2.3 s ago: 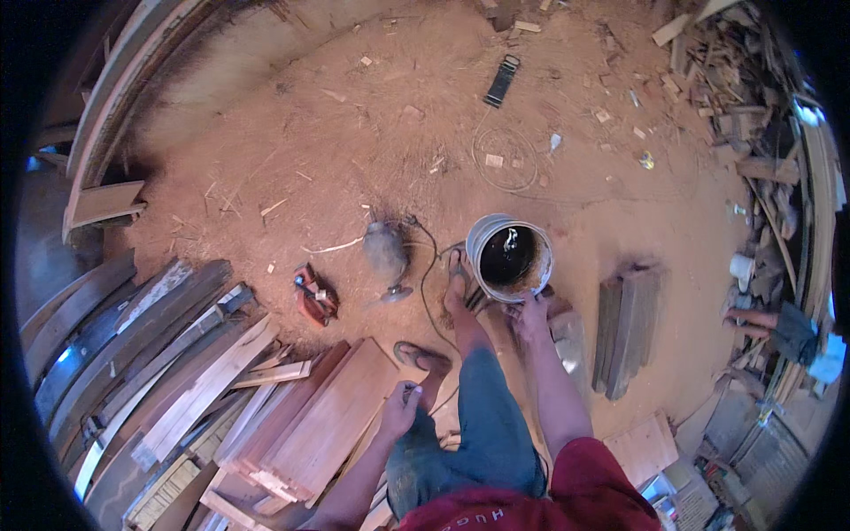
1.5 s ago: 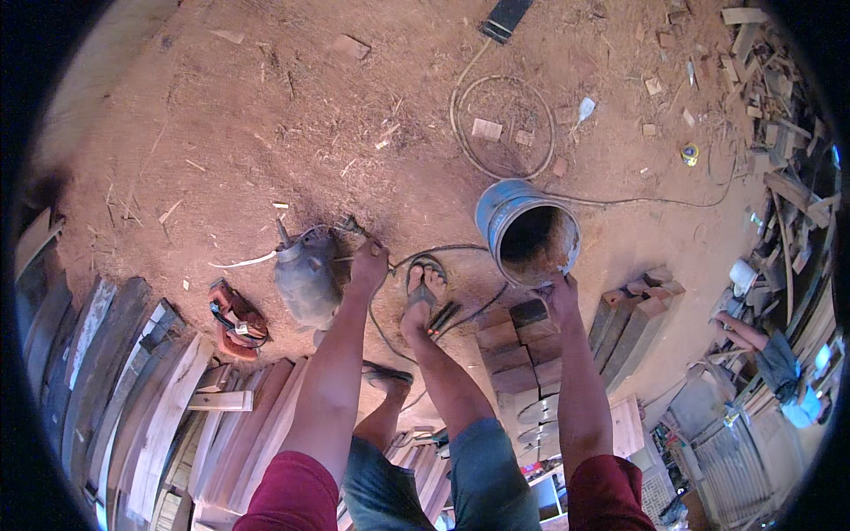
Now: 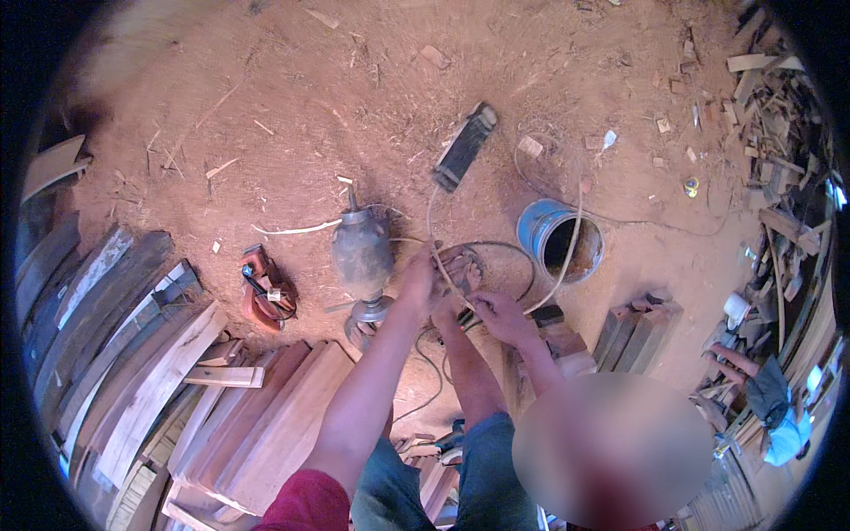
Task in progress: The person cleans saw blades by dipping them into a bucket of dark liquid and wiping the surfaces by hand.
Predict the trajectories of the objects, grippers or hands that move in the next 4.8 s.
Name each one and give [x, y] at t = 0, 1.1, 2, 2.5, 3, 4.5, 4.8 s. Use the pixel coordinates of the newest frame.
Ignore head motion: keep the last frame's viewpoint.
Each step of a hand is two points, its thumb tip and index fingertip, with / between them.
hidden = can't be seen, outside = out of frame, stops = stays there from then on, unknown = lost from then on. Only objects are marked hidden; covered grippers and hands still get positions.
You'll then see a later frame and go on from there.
white and black power strip: [465, 146] [451, 167] stops
grey grinder motor with disc: [361, 259] [361, 259] [352, 250] [350, 240] [348, 243] [326, 247] [326, 247]
black power cord with plug: [502, 244] [529, 255] [535, 291] [487, 270] [500, 276] [428, 343] [435, 185]
left hand: [428, 244]/[448, 248] [419, 186]/[421, 158] [347, 243]/[334, 216] [320, 248]/[291, 225] [315, 209]/[330, 204] [425, 316]/[405, 295] [337, 181]/[329, 161]
right hand: [478, 297]/[476, 289] [482, 312]/[487, 307] [510, 331]/[515, 326] [413, 283]/[414, 269] [393, 292]/[395, 274] [429, 353]/[429, 334] [500, 266]/[519, 252]

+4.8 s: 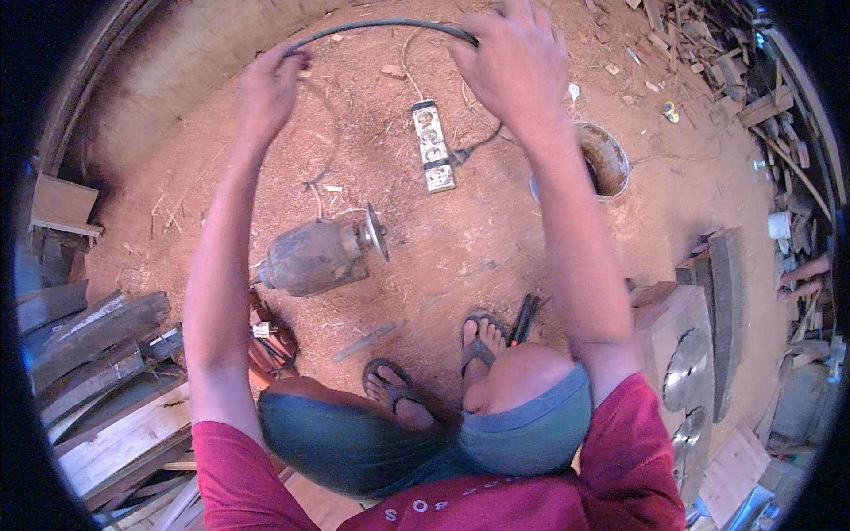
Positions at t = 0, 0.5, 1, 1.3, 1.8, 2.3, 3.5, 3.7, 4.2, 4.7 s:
white and black power strip: [432, 145] [432, 145] [432, 145] [432, 145] [435, 146] [428, 149] [460, 132] stops
black power cord with plug: [385, 24] [413, 134] [373, 82] [385, 81] [383, 80] [386, 85] [425, 85] stops
black and orange pincers: [523, 321] [523, 321] [523, 321] [523, 321] [523, 321] [523, 321] [523, 321] [523, 321] [537, 336] [553, 341]
left hand: [303, 55]/[297, 53] [303, 182]/[298, 164] [309, 207]/[302, 199] [274, 207]/[271, 210] [287, 212]/[283, 215] [277, 220]/[275, 228] [371, 336]/[370, 319] [362, 320]/[353, 304] [333, 293]/[332, 283] [326, 287]/[330, 279]
right hand: [466, 29]/[475, 12] [538, 64]/[538, 65] [438, 123]/[438, 115] [454, 171]/[460, 165] [448, 167]/[450, 167] [440, 178]/[441, 179] [563, 178]/[564, 171] [560, 204]/[561, 194] [527, 334]/[532, 320] [548, 363]/[559, 349]

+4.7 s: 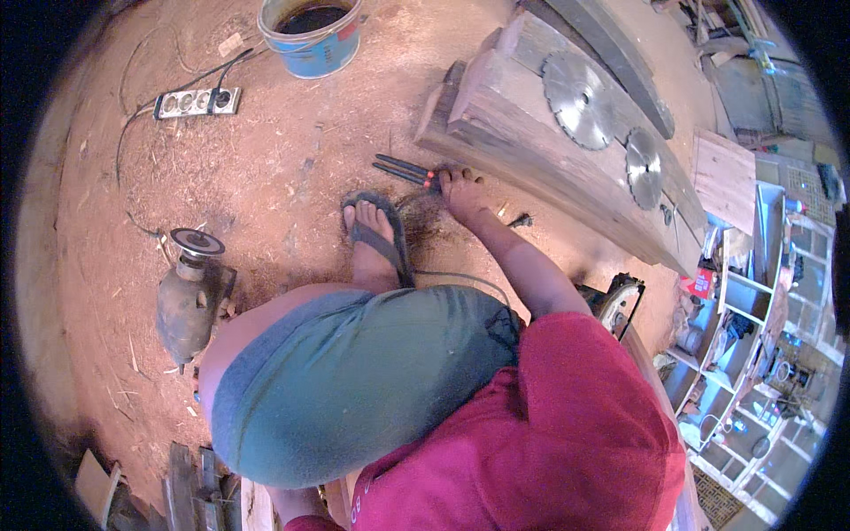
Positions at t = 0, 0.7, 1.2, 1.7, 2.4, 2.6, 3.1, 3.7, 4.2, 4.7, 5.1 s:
black and orange pincers: [420, 174] [441, 175] stops
left hand: [220, 317]/[219, 308] [236, 310]/[237, 301] [261, 284]/[248, 271] [273, 272]/[251, 258] [331, 328]/[318, 319] [330, 327]/[320, 320] [231, 292]/[220, 284] [274, 291]/[270, 267] [186, 264]/[178, 242] [250, 200]/[253, 145] [266, 201]/[269, 150]
right hand: [445, 193]/[445, 173] [489, 224]/[486, 217] [352, 169]/[346, 156] [285, 190]/[280, 181] [305, 13]/[311, 11] [335, 21]/[340, 20] outside [268, 56]/[276, 63] [214, 197]/[212, 191] [519, 207]/[517, 196] [625, 131]/[623, 137]

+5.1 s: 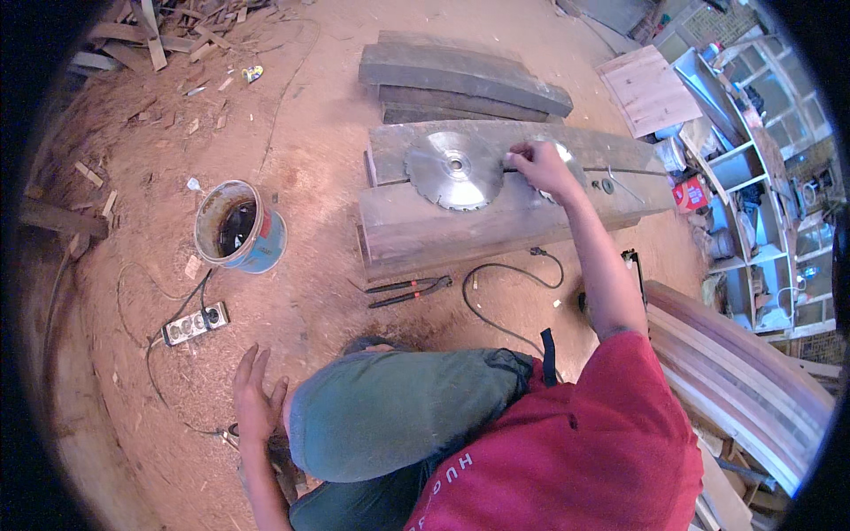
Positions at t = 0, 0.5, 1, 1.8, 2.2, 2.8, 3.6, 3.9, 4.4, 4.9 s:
blue plastic bucket: [239, 227] [239, 227] [239, 227] [239, 227] [239, 227] [239, 227] [239, 227] [234, 227] [238, 260] [244, 266]
large circular saw blade: [454, 169] [456, 167] [459, 167] [451, 167] [451, 163] [245, 243] [180, 346] [191, 338] [204, 337] [216, 328]
left hand: [283, 385]/[264, 351] [280, 391]/[261, 361] [282, 388]/[263, 359] [278, 391]/[260, 361] [279, 391]/[260, 362] [266, 365]/[242, 332] [170, 385]/[170, 380] [186, 381]/[185, 379] [194, 377]/[190, 368] [207, 361]/[203, 351]
right hand: [510, 158]/[515, 161] [480, 161]/[502, 148] [496, 154]/[509, 150] [463, 164]/[496, 153] [455, 155]/[483, 132] [284, 216]/[284, 128] [239, 228]/[239, 221] [267, 181]/[271, 173] [281, 205]/[280, 200] [304, 197]/[305, 193]

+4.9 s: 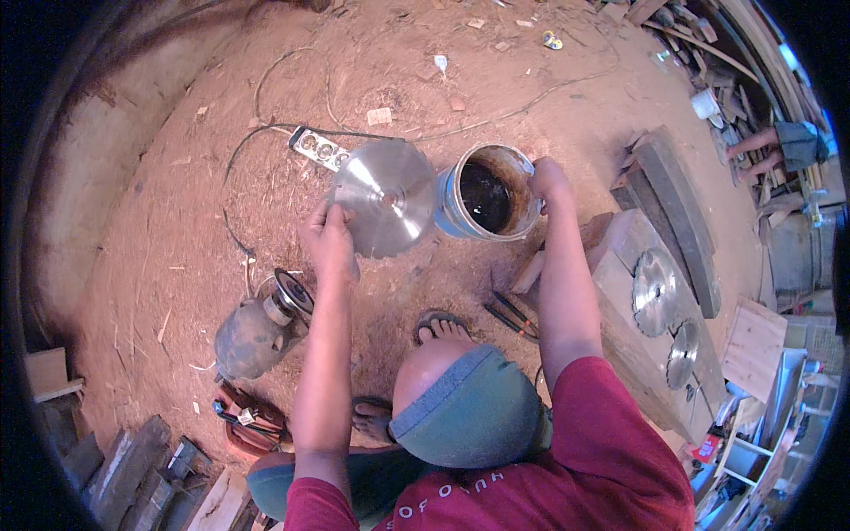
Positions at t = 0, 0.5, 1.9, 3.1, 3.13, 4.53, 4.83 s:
blue plastic bucket: [487, 194] [556, 202] stops
large circular saw blade: [385, 196] [412, 179] [480, 187] [475, 188] [479, 186] [448, 180] [473, 156]
left hand: [339, 208]/[344, 196] [364, 187]/[368, 174] [454, 159]/[450, 151] [440, 177]/[442, 158] [441, 176]/[444, 157] [412, 181]/[414, 142] [435, 178]/[424, 144]
right hand: [529, 182]/[531, 179] [484, 191]/[488, 190] [512, 153]/[512, 147] [497, 119]/[494, 137] [500, 121]/[497, 136] [502, 130]/[497, 144] [507, 124]/[503, 131]

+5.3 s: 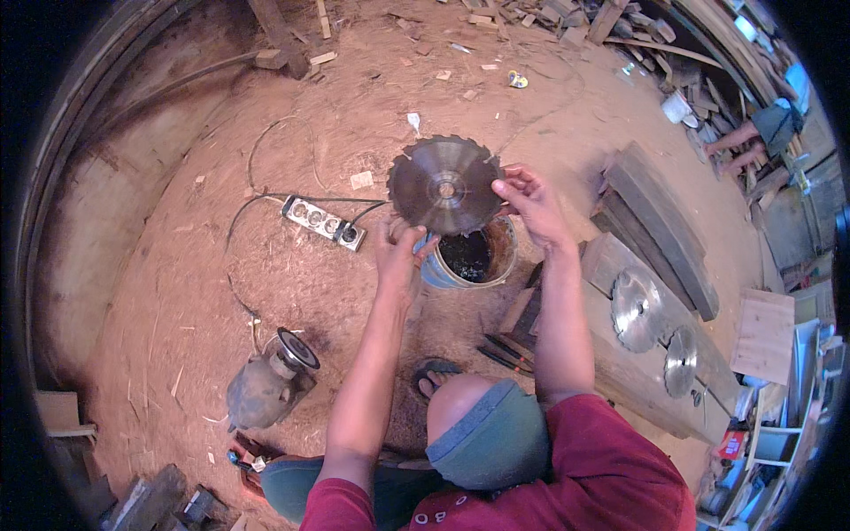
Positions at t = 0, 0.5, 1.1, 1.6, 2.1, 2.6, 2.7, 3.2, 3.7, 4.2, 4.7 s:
large circular saw blade: [446, 187] [453, 232] [407, 256] [452, 218] [444, 237] [416, 229] [407, 227] [426, 198] [434, 197] [429, 206] [430, 218]
left hand: [414, 228]/[403, 211] [413, 241]/[418, 235] [377, 242]/[376, 246] [421, 232]/[422, 212] [414, 224]/[410, 205] [387, 221]/[386, 207] [379, 222]/[378, 209] [399, 231]/[390, 207] [405, 216]/[406, 206] [398, 215]/[399, 212] [403, 225]/[405, 225]
right hand: [496, 186]/[495, 179] [518, 219]/[502, 216] [464, 216]/[463, 226] [482, 175]/[478, 176] [472, 191]/[466, 194] [469, 244]/[472, 249] [467, 211]/[467, 221] [466, 179]/[466, 176] [471, 188]/[470, 184] [467, 251]/[471, 247] [458, 176]/[458, 190]

